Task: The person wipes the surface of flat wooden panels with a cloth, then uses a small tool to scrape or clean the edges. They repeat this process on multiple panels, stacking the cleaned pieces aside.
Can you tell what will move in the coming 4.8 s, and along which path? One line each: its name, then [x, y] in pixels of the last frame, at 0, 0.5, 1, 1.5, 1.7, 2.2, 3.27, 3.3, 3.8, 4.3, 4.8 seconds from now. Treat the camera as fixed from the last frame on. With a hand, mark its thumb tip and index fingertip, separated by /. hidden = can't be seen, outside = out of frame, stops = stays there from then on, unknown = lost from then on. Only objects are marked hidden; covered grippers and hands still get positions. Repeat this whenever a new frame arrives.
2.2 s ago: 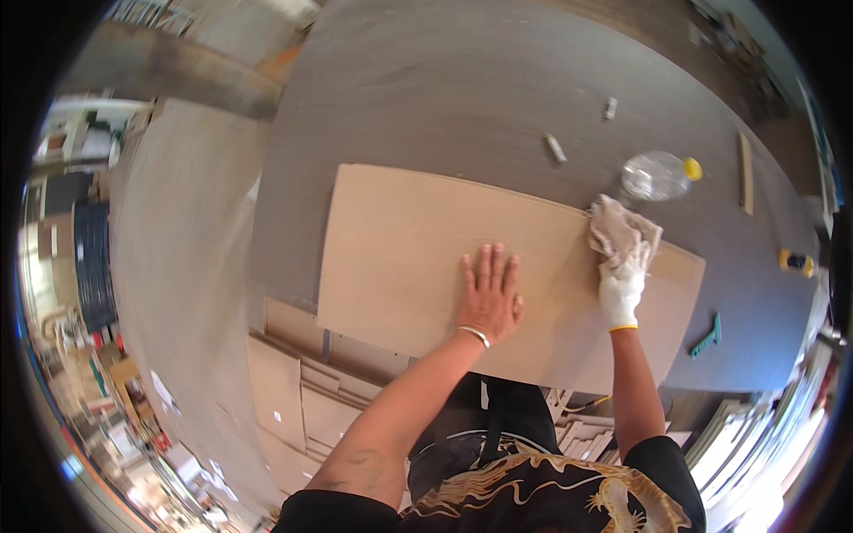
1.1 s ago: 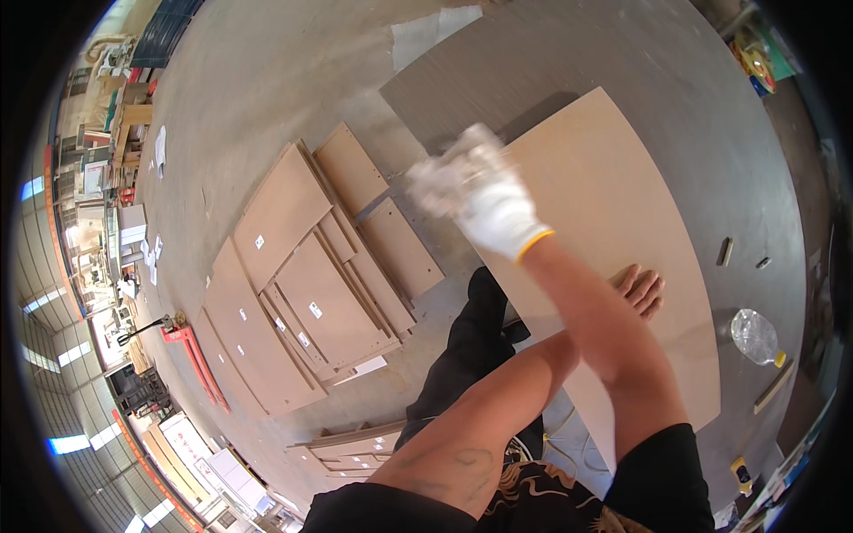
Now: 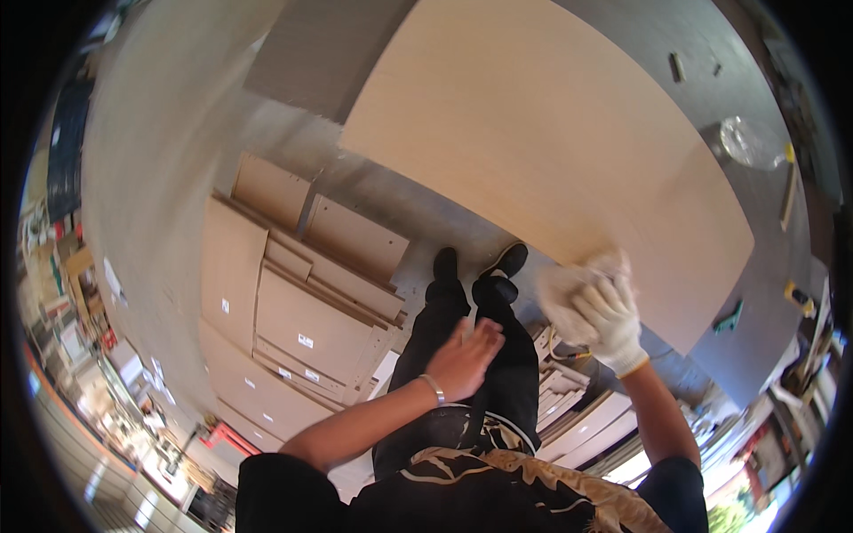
beige wiping cloth: [576, 293] [406, 166] [629, 280] [654, 304] [622, 289] [590, 277] [729, 311] stops
left hand: [483, 363]/[499, 330] [570, 139]/[588, 105] [639, 152]/[647, 125] [658, 185]/[682, 153] [659, 189]/[684, 157] [661, 198]/[686, 164] [657, 242]/[664, 197] [657, 242]/[667, 200] [644, 227]/[667, 188] [661, 198]/[691, 172] [675, 192]/[698, 174]
right hand: [579, 322]/[577, 296] [433, 233]/[441, 196] [635, 309]/[651, 295] [669, 325]/[685, 313] [633, 326]/[653, 310] [602, 320]/[625, 298] [704, 153]/[718, 131] [696, 125]/[707, 108] [701, 236]/[711, 218] [667, 370]/[677, 358] [673, 355]/[683, 347]

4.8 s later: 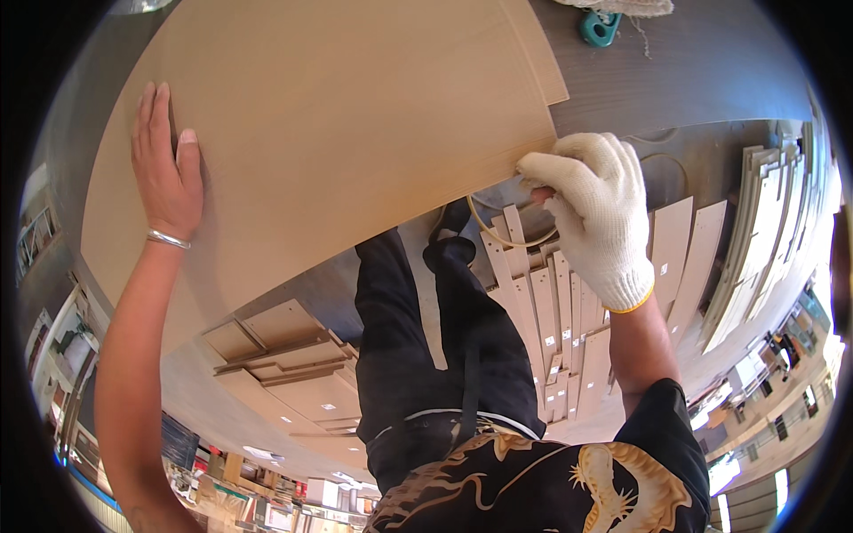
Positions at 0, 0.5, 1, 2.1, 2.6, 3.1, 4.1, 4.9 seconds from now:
right hand: [545, 189]/[532, 166] [551, 182]/[530, 161] [538, 182]/[519, 168] [521, 195]/[503, 178] [503, 205]/[479, 187] [473, 218]/[450, 200] [524, 190]/[506, 176] [546, 181]/[527, 164]

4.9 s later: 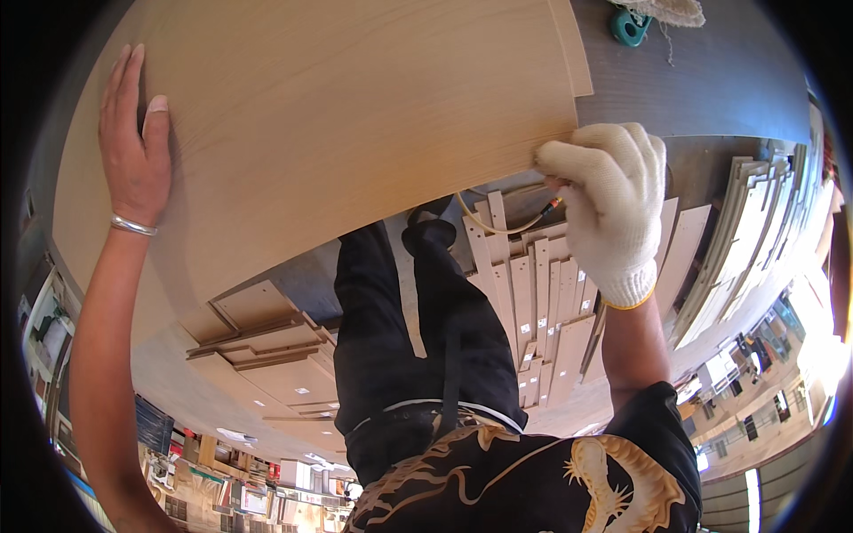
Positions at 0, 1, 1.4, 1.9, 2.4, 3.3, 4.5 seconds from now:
small white stick tool: hidden hidden hidden hidden hidden [585, 204] [508, 193]
right hand: [555, 176]/[541, 157] [495, 207]/[475, 182] [455, 230]/[436, 199] [461, 212]/[434, 194] [460, 211]/[430, 192] [552, 201]/[558, 187] [499, 192]/[498, 183]

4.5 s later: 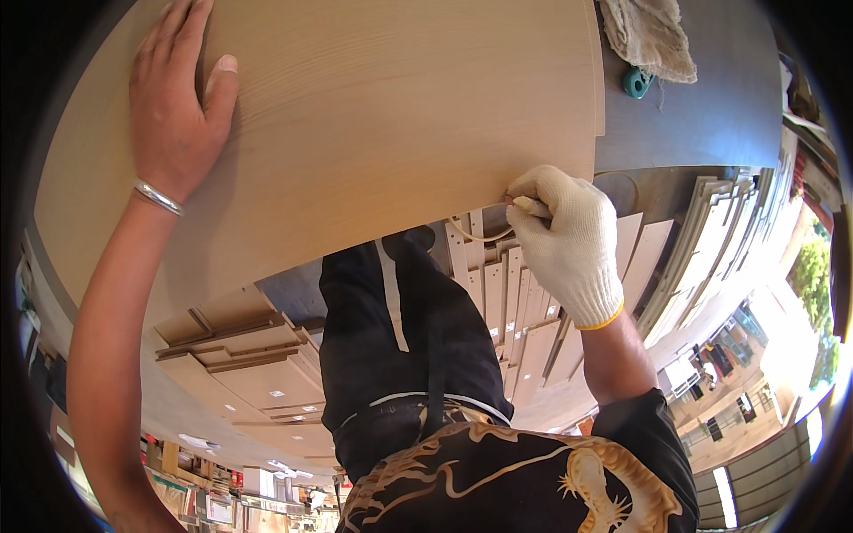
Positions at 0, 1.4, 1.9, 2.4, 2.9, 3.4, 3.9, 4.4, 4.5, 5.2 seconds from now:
small white stick tool: [529, 205] [568, 228] [401, 283] [577, 215] [567, 221] [556, 227] [552, 218] [589, 212] [591, 203] [577, 199]
left hand: [219, 53]/outside [205, 60]/outside [204, 61]/outside [201, 62]/outside [203, 70]/[197, 0] [209, 72]/[198, 3] [215, 64]/outside stops
right hand: [522, 204]/[523, 196] [548, 203]/[550, 184] [411, 252]/[405, 223] [551, 188]/[548, 193] [528, 195]/[520, 199] [536, 206]/[544, 202] [529, 210]/[534, 207] [563, 200]/[564, 195] [562, 192]/[564, 188] [556, 191]/[559, 189]

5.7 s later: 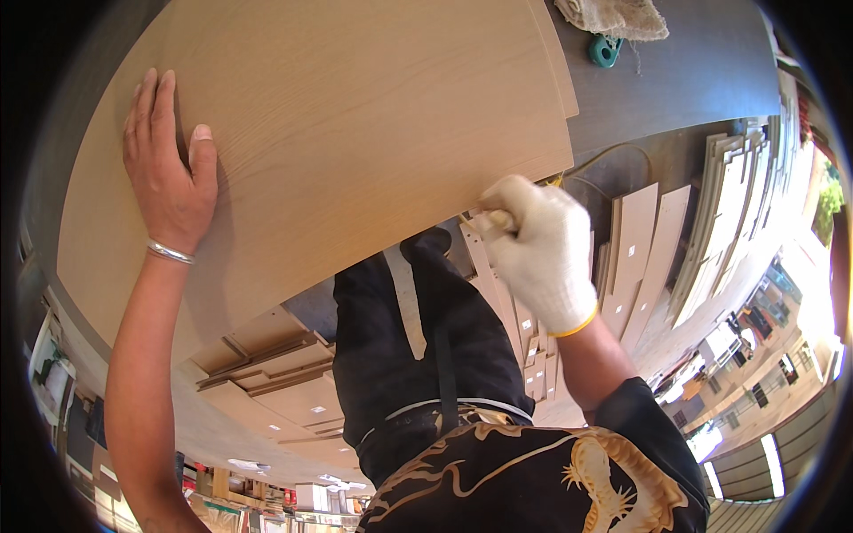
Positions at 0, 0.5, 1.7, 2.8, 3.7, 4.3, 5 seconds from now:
small white stick tool: [498, 219] hidden hidden [481, 147] hidden hidden hidden
right hand: [480, 216]/[489, 214] [533, 191]/[525, 194] [487, 183]/[474, 195] [470, 126]/[455, 141] [491, 149]/[476, 166] [524, 157]/[500, 172] [385, 248]/[390, 266]

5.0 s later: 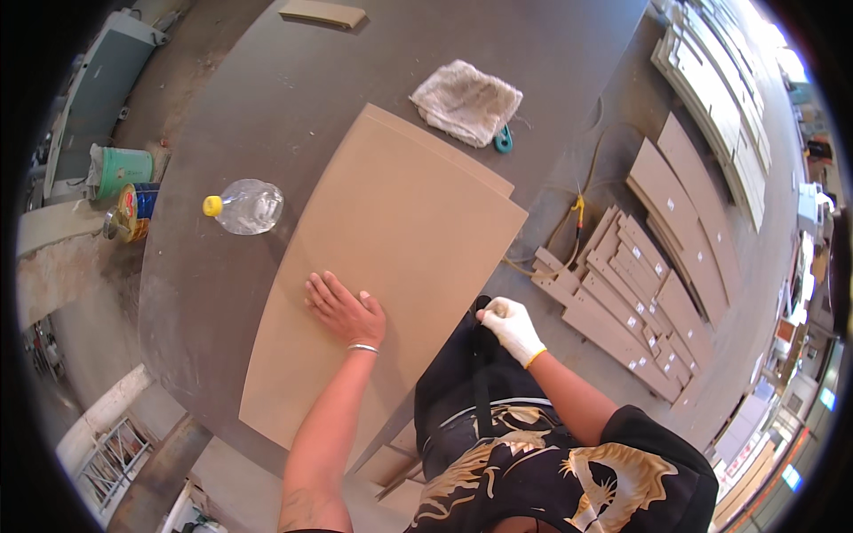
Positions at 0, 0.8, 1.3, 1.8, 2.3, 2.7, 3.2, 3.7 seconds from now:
left hand: [361, 293]/[324, 270] [447, 269]/[417, 242] [472, 297]/[448, 271] [341, 298]/[314, 285] [337, 297]/[313, 282] [348, 297]/[310, 290] [339, 307]/[312, 293] [341, 305]/[314, 290]
right hand: [476, 311]/[485, 320] [534, 151]/[532, 153] [540, 211]/[514, 199] [523, 228]/[511, 226] [525, 228]/[510, 229] [522, 234]/[506, 234] [518, 239]/[502, 238] [519, 245]/[501, 244]

